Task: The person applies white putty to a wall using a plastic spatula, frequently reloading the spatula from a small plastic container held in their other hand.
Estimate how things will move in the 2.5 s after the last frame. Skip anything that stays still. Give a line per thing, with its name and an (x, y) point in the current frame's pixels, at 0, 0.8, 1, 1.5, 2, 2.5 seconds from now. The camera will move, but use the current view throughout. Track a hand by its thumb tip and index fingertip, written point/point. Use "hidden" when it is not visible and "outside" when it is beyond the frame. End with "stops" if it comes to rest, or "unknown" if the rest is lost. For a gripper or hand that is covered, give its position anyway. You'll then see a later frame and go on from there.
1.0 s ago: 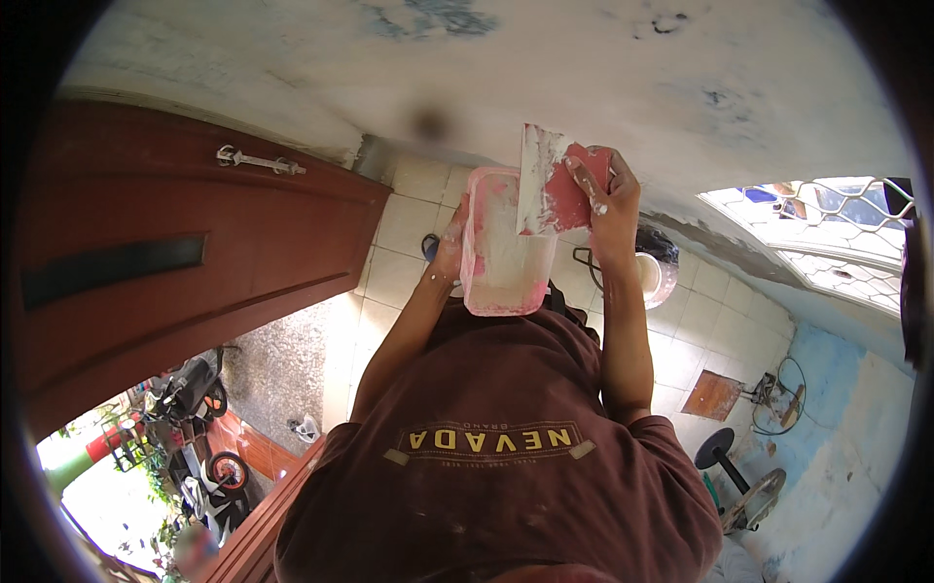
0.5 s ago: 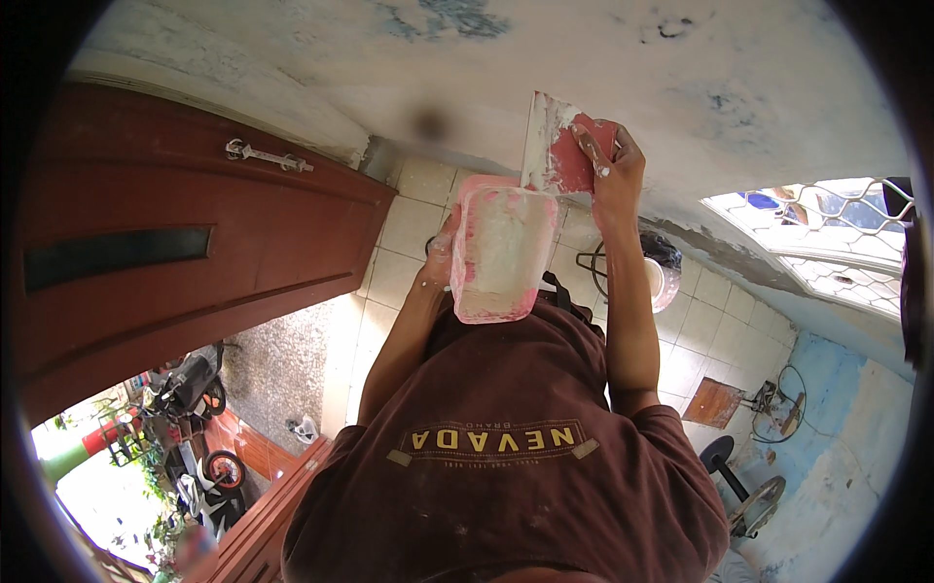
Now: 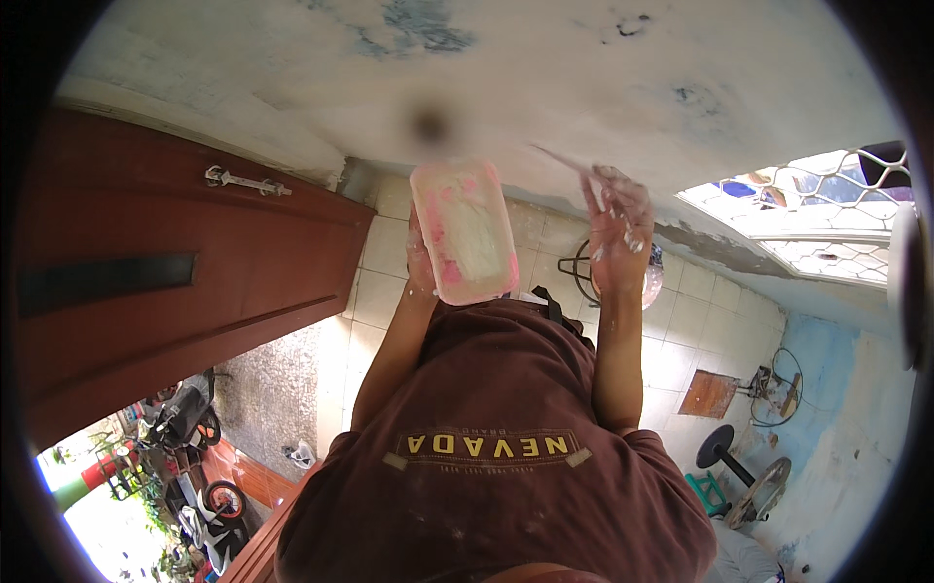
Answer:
pink plastic putty container: (466, 232) (481, 236) (476, 243) (479, 245) (484, 243) (495, 257)
red plastic spatula: (581, 171) (568, 210) (552, 211) (549, 208) (548, 205) (554, 166)
left hand: (412, 211)/(454, 189) (435, 191)/(475, 181) (430, 203)/(468, 186) (432, 196)/(480, 191) (440, 193)/(476, 187) (450, 211)/(486, 206)
right hand: (621, 200)/(615, 176) (587, 184)/(593, 152) (562, 176)/(564, 150) (559, 173)/(561, 146) (562, 172)/(569, 147) (576, 141)/(587, 128)

